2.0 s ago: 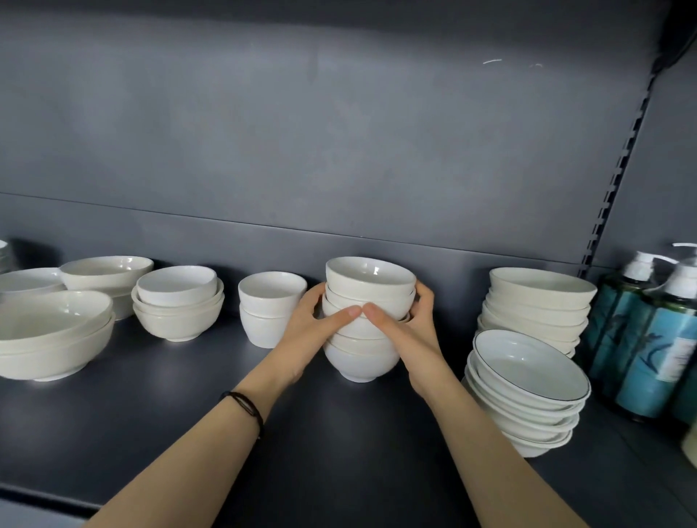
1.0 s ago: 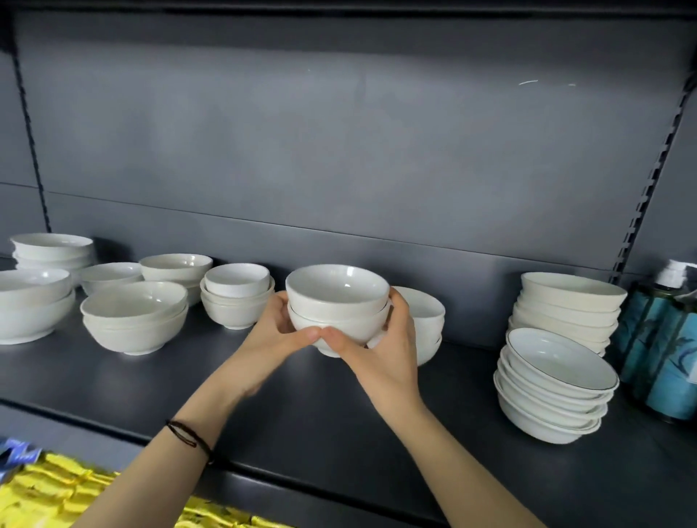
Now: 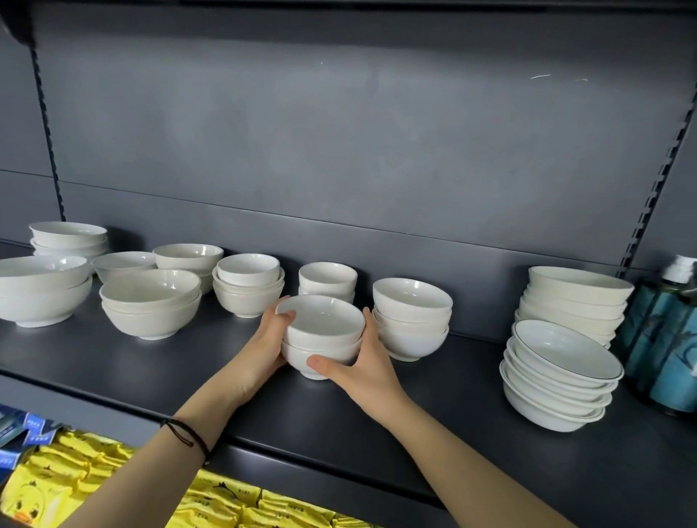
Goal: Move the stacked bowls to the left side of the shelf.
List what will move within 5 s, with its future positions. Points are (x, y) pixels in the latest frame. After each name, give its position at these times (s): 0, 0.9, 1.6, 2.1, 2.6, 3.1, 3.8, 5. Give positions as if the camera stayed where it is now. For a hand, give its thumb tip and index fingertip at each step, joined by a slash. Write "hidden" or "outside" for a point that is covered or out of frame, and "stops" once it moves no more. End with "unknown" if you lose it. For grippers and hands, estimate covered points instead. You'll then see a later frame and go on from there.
single white bowl: (412, 299) (412, 300) (415, 299) (414, 299) (416, 299) (421, 298) (432, 299) (436, 315)
pair of nested white and cream bowls: (413, 337) (406, 339) (414, 332) (415, 336) (415, 337) (417, 336) (425, 338) (431, 356)
stack of dark-rimmed shallow dishes: (561, 373) (561, 373) (561, 373) (551, 371) (510, 350) (488, 330) (487, 324) (495, 326)
left hand: (295, 313)/(306, 301) (332, 340)/(300, 300) (437, 335)/(376, 286) (421, 349)/(370, 291) (443, 336)/(380, 291) (442, 336)/(393, 298) (453, 337)/(401, 301) (432, 316)/(409, 300)
right hand: (306, 361)/(344, 313) (391, 325)/(440, 292) (445, 321)/(446, 309) (518, 373)/(586, 345) (485, 364)/(534, 316) (463, 342)/(507, 310) (467, 343)/(506, 312) (440, 353)/(456, 308)

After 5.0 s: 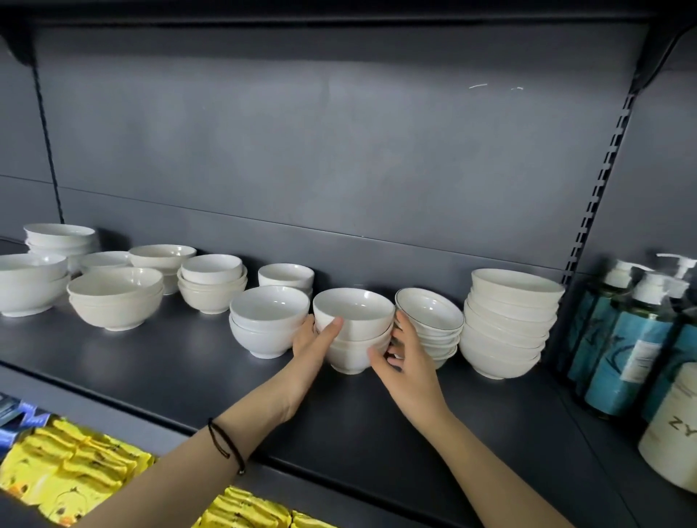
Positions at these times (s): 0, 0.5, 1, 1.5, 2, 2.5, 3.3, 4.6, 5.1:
pair of nested white bowls: (269, 320) (269, 320) (269, 320) (269, 320) (269, 320) (269, 320) (269, 320) (201, 314) (164, 311)
single white bowl: (354, 312) (353, 328) (350, 327) (326, 296) (341, 306) (354, 326) stops
pair of nested white and cream bowls: (353, 352) (351, 372) (353, 371) (351, 356) (351, 360) (355, 370) (323, 363) stops
left hand: (348, 313)/(339, 299) (348, 332)/(320, 302) (362, 343)/(322, 319) (330, 304)/(298, 295) (351, 319)/(312, 300) (370, 357)/(327, 322) (237, 359)/(233, 352) (172, 327)/(169, 300) (164, 328)/(161, 299)
right hand: (367, 349)/(389, 307) (352, 370)/(389, 307) (347, 372)/(395, 307) (352, 358)/(390, 345) (349, 360)/(387, 344) (353, 369)/(395, 306) (327, 359)/(329, 356) (197, 341)/(243, 312) (195, 313)/(214, 295)

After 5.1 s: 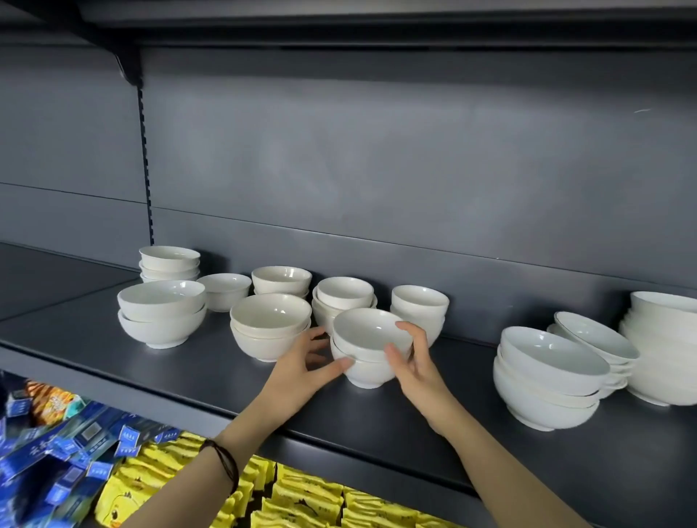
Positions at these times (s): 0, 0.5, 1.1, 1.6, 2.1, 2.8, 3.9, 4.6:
pair of nested white bowls: (369, 346) (377, 342) (375, 338) (413, 334) (423, 335) stops
pair of nested white cups: (419, 309) (418, 309) (426, 295) (416, 256) (358, 309) (342, 352) stops
single white cup: (344, 293) (344, 293) (344, 293) (344, 293) (344, 293) (344, 293) (343, 293) (355, 279)
left hand: (350, 362)/(329, 329) (356, 368)/(335, 317) (354, 367)/(336, 317) (411, 360)/(386, 318) (346, 329)/(336, 309) (351, 369)/(336, 324) (338, 337)/(337, 312) (326, 322)/(339, 313)
right hand: (381, 346)/(391, 325) (394, 328)/(430, 294) (401, 301)/(442, 290) (393, 264)/(443, 243) (338, 336)/(382, 299) (338, 377)/(358, 328) (345, 303)/(361, 301) (358, 289)/(374, 293)

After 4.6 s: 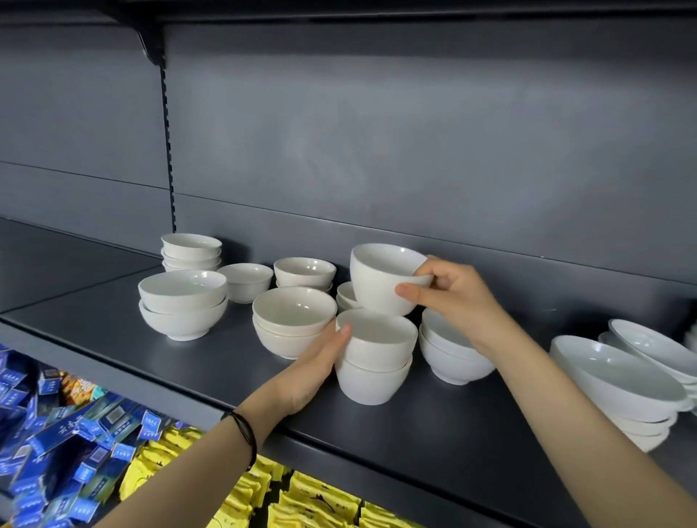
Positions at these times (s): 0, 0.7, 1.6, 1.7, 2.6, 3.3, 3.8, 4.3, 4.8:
pair of nested white cups: (374, 357) (370, 367) (424, 392) (426, 392) (493, 393) (498, 395) stops
single white cup: (389, 278) (374, 318) (440, 344) (441, 344) (508, 348) stops
pair of nested cream bowls: (293, 321) (293, 321) (293, 321) (293, 321) (293, 321) (293, 321) (292, 320) (296, 295) (352, 246)
left hand: (357, 324)/(368, 313) (347, 315)/(364, 310) (378, 367)/(387, 377) (376, 375)/(383, 381) (285, 369)/(270, 373) (266, 370)/(254, 358) (280, 358)/(282, 295) (283, 332)/(287, 276) (348, 272)/(333, 239)
right hand: (393, 290)/(410, 294) (373, 339)/(387, 320) (391, 389)/(472, 325) (393, 389)/(474, 327) (462, 382)/(557, 330) (359, 390)/(353, 346) (298, 349)/(331, 291) (296, 326)/(325, 276) (341, 264)/(378, 239)

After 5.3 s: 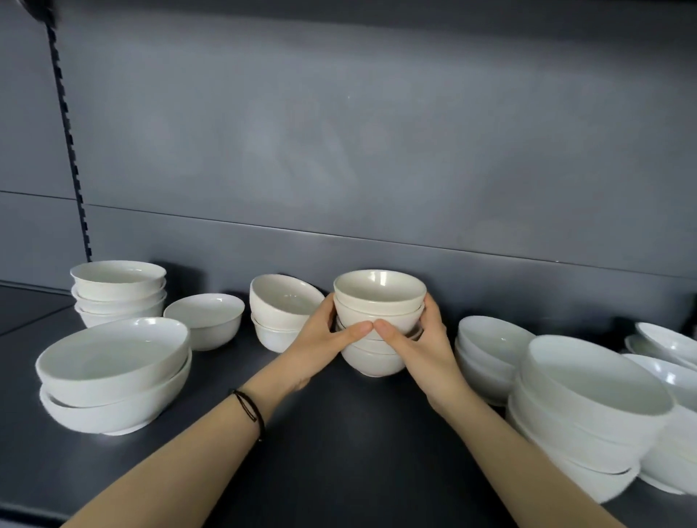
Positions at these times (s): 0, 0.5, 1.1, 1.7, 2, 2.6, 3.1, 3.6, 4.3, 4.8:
pair of nested cream bowls: (379, 302) (381, 309) (385, 316) stops
single cream bowl: (285, 299) (285, 299) (296, 301) (288, 297) (307, 257) (388, 281) (386, 288) stops
left hand: (373, 324)/(361, 294) (374, 330)/(368, 297) (312, 300)/(292, 279) (310, 310)/(272, 304) (316, 258)/(281, 268) (404, 291)/(359, 291) (399, 301)/(356, 301) (358, 274)/(347, 265) (286, 319)/(272, 309) (295, 339)/(267, 336)
right hand: (370, 321)/(398, 282) (374, 329)/(401, 294) (360, 357)/(413, 295) (359, 355)/(407, 300) (357, 355)/(407, 302) (358, 355)/(411, 302) (360, 355)/(410, 302) (354, 361)/(413, 307) (359, 365)/(403, 310) (357, 365)/(406, 309)

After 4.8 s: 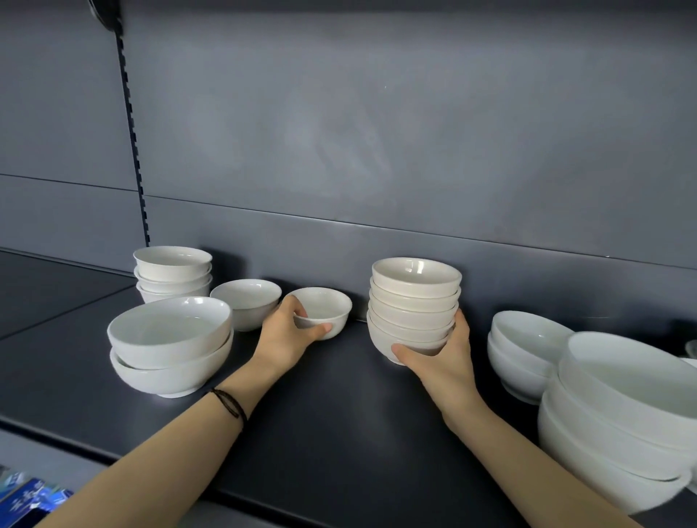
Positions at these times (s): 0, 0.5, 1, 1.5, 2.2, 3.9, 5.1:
small white flared bowl: (319, 311) (328, 316) (290, 296) (174, 206) (177, 242) (193, 248) (73, 206)
small white flared bowl: (246, 303) (246, 303) (246, 303) (246, 303) (246, 303) (247, 298) (167, 254)
left hand: (327, 324)/(301, 320) (339, 323)/(304, 322) (332, 311)/(292, 299) (226, 221)/(216, 185) (227, 268)/(243, 254) (232, 297)/(244, 274) (155, 251)/(153, 229)
right hand: (386, 352)/(437, 300) (398, 346)/(449, 304) (339, 315)/(349, 283) (265, 245)/(299, 210) (262, 281)/(269, 254) (246, 313)/(290, 263) (180, 266)/(207, 223)

